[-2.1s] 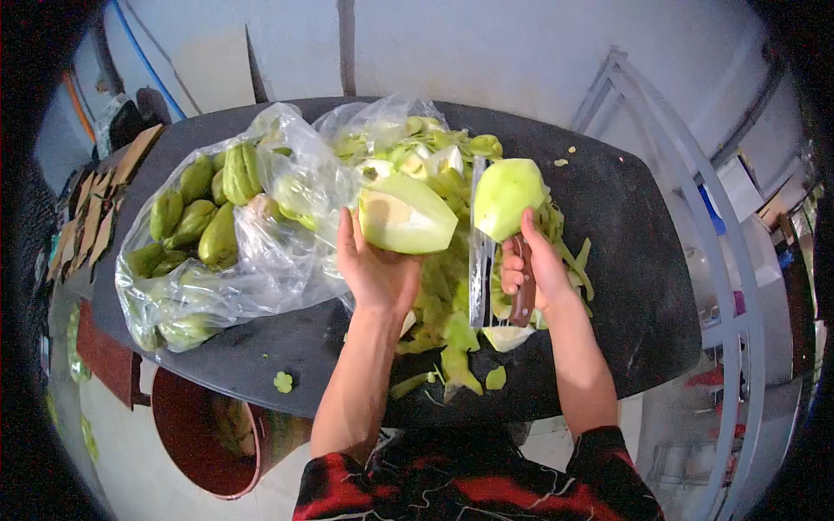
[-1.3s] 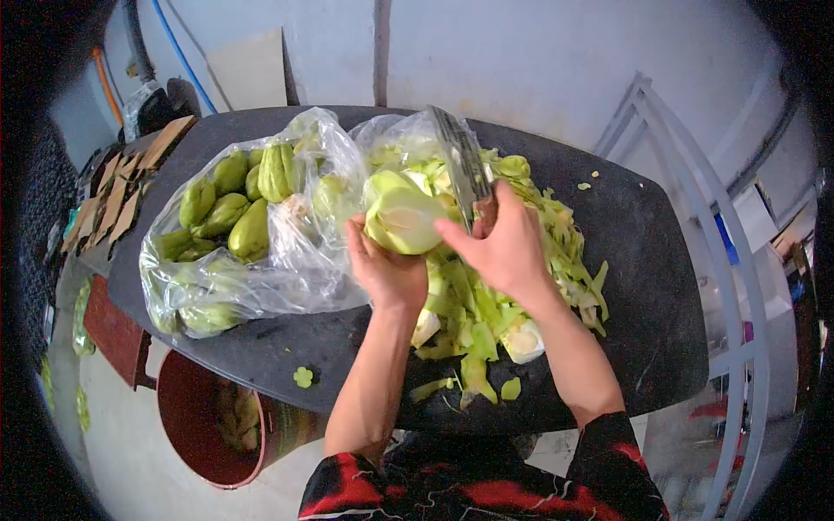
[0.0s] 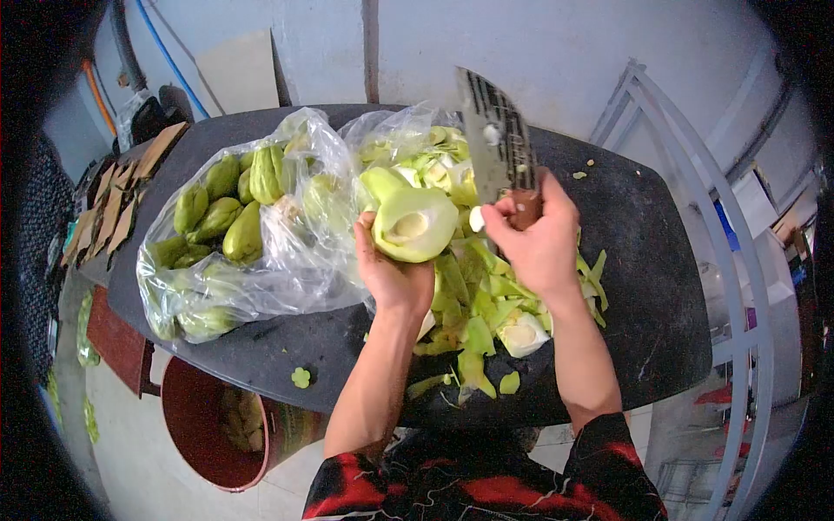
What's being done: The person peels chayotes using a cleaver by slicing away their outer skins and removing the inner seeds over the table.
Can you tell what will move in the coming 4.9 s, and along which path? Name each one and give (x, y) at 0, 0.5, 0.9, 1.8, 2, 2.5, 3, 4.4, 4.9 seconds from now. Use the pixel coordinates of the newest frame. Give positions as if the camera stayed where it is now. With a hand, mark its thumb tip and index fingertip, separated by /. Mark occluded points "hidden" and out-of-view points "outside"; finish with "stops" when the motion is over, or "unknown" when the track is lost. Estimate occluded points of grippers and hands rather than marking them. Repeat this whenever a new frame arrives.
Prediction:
cleaver with wooden handle: (499, 143) (532, 224) (517, 252) (498, 269) (500, 264) (508, 258) (509, 252) (421, 306) (409, 271)
peeled chayote half: (414, 224) (434, 226) (436, 232) (421, 232) (446, 240) (460, 249) (470, 253) (376, 231) (412, 233)
pale oval chayote seed: (477, 219) (495, 363) stops
left hand: (355, 224)/(375, 209) (390, 225)/(416, 201) (386, 221)/(428, 198) (375, 220)/(399, 184) (412, 228)/(426, 189) (434, 231)/(443, 198) (445, 229)/(459, 200) (322, 256)/(318, 210) (375, 242)/(361, 211)
right hand: (487, 210)/(510, 196) (555, 239)/(545, 255) (547, 267)/(534, 286) (516, 282)/(527, 307) (513, 279)/(522, 307) (516, 275)/(524, 305) (518, 274)/(522, 301) (468, 341)/(471, 326) (450, 319)/(460, 306)

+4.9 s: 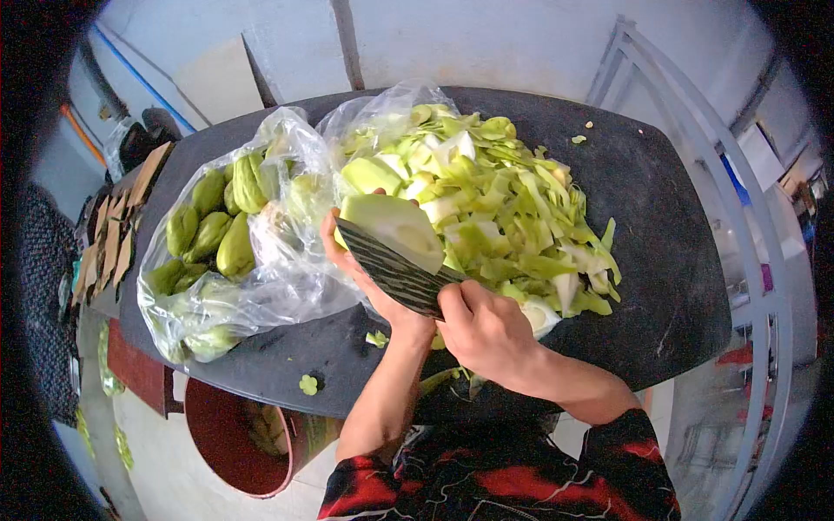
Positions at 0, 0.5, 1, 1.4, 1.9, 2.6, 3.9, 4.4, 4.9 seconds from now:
cleaver with wooden handle: (395, 271) (390, 258) (414, 228) (439, 236) (488, 245) (488, 255) (484, 243) (506, 216) (538, 166)
peeled chayote half: (391, 231) (401, 227) (398, 229) (364, 223) (385, 227) (384, 229) (435, 251) (421, 235) (372, 239)
white chayote core wedge with seed hollow: hidden hidden hidden hidden hidden hidden hidden (482, 235) (515, 177)
left hand: (350, 247)/(335, 213) (357, 234)/(345, 206) (388, 230)/(344, 184) (333, 222)/(322, 188) (331, 230)/(357, 167) (332, 232)/(356, 168) (409, 241)/(426, 188) (387, 215)/(399, 185) (316, 227)/(349, 188)
right hand: (445, 317)/(454, 303) (439, 308)/(445, 291) (456, 269)/(467, 267) (468, 274)/(481, 270) (515, 252)/(532, 276) (514, 261)/(531, 284) (505, 263)/(513, 283) (520, 232)/(528, 259) (540, 203)/(551, 201)

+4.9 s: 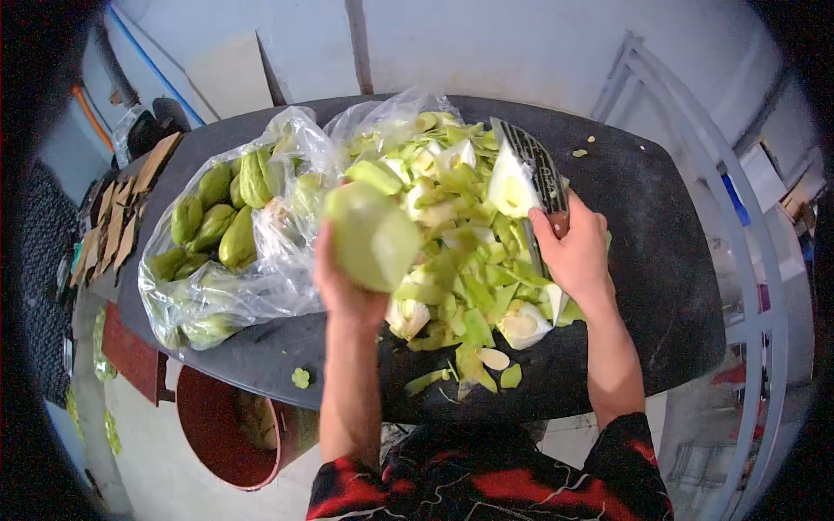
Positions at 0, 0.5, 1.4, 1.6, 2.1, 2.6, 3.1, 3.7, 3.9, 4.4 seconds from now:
cleaver with wooden handle: (534, 176) (559, 176) (557, 229) (562, 238) (556, 246) (544, 247) (535, 254) (531, 250) (529, 257) (399, 406)
peeled chayote half: (371, 237) (217, 406) hidden hidden hidden hidden hidden hidden hidden hidden
peeled chayote half: (374, 176) (374, 176) (374, 176) (386, 182) (395, 182) (340, 139) (442, 382) (452, 382) (413, 315) (267, 271)
white chayote core wedge with seed hollow: (512, 185) (512, 217) stops
left hand: (319, 221)/(352, 188) (202, 394)/(197, 386) (342, 224)/(352, 183) (375, 213)/(387, 160) (391, 209)/(389, 155) (321, 136)/(308, 104) (406, 218)/(395, 197) (453, 413)/(476, 367) (430, 336)/(415, 290) (225, 269)/(241, 247)
right hand: (535, 211)/(546, 210) (566, 212)/(581, 212) (566, 265)/(572, 261) (572, 273)/(577, 266) (569, 285)/(577, 282) (558, 283)/(562, 282) (543, 284)/(550, 281) (542, 283)/(549, 282) (541, 289)/(547, 289) (431, 410)/(444, 397)

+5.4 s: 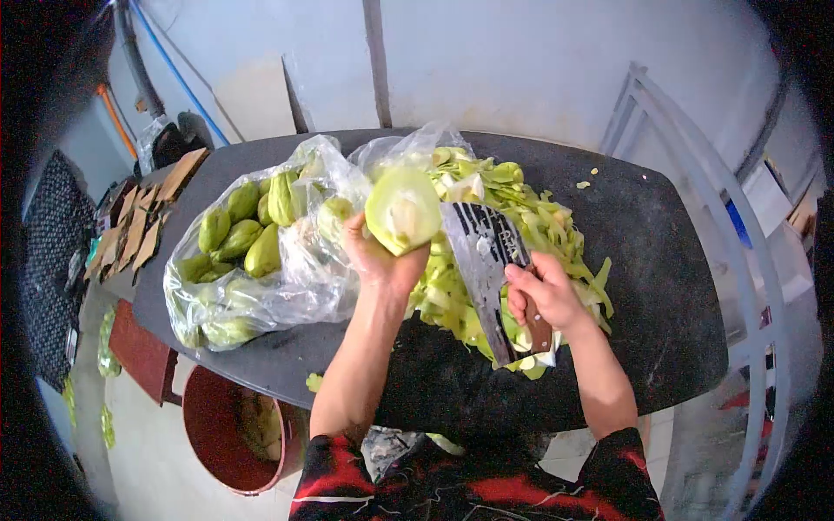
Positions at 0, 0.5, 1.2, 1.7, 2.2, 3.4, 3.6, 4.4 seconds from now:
cleaver with wooden handle: (487, 258) (493, 266) (490, 275) (500, 269) (496, 273) (499, 274) (516, 250) (434, 312)
peeled chayote half: (403, 210) (416, 247) (420, 251) (443, 263) (442, 272) (449, 283) (410, 247) (389, 248)
left hand: (356, 209)/(388, 181) (371, 231)/(417, 213) (385, 251)/(420, 223) (415, 263)/(449, 242) (422, 274)/(445, 243) (434, 264)/(459, 253) (362, 249)/(401, 203) (381, 239)/(356, 203)
right hand: (508, 270)/(514, 281) (510, 278)/(517, 293) (502, 286)/(513, 303) (506, 280)/(515, 296) (502, 287)/(510, 301) (510, 284)/(521, 299) (521, 279)/(530, 287) (478, 337)/(476, 325)

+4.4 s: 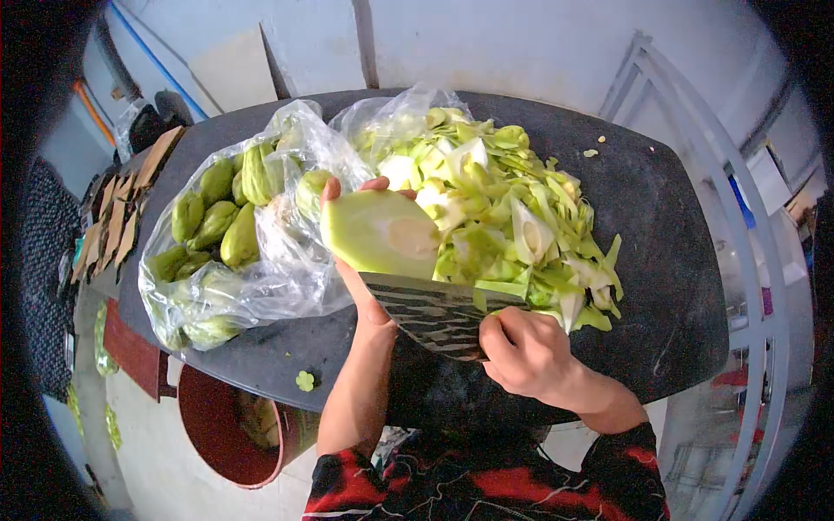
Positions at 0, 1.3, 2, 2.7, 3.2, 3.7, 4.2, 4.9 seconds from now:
cleaver with wooden handle: (437, 313) (420, 287) (413, 270) (419, 258) (475, 219) (495, 210) (469, 247) (512, 234)
peeled chayote half: (379, 234) (417, 228) (424, 232) (435, 231) (422, 238) (402, 232) (398, 242) (304, 251)
left hand: (368, 230)/(335, 182) (375, 262)/(401, 188) (403, 249)/(397, 190) (422, 269)/(417, 187) (416, 254)/(424, 200) (373, 229)/(409, 191) (356, 226)/(400, 192) (239, 255)/(290, 196)
right hand: (488, 342)/(487, 329) (472, 323)/(477, 308) (466, 312)/(472, 300) (470, 306)/(480, 297) (499, 251)/(509, 246) (509, 232)/(513, 235) (492, 262)/(507, 274) (533, 258)/(539, 263)

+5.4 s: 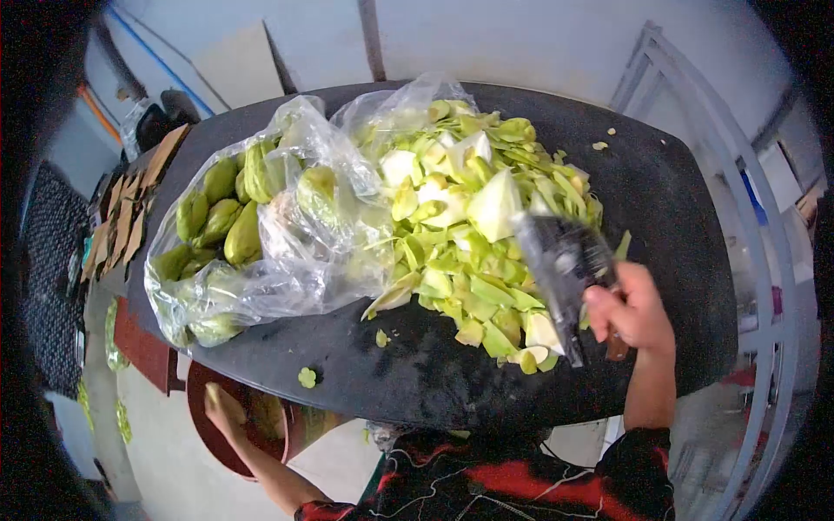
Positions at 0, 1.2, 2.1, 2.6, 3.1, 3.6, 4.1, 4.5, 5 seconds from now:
cleaver with wooden handle: (567, 271) (517, 325) (521, 325) (518, 326) (521, 325) (521, 327) (527, 319) (519, 321) (514, 314)
left hand: (210, 385)/(219, 390) (418, 420)/(418, 397) (406, 412)/(404, 389) (425, 426)/(429, 405) (322, 439)/(319, 429) (414, 329)/(374, 278) (433, 333)/(412, 272) (438, 352)/(412, 293) (249, 236)/(222, 212)
right hand: (587, 292)/(591, 297) (544, 342)/(550, 344) (546, 343)/(554, 345) (546, 344)/(555, 345) (548, 344)/(555, 344) (548, 345)/(558, 347) (554, 340)/(559, 341) (546, 347)/(555, 346) (554, 356)/(557, 345)

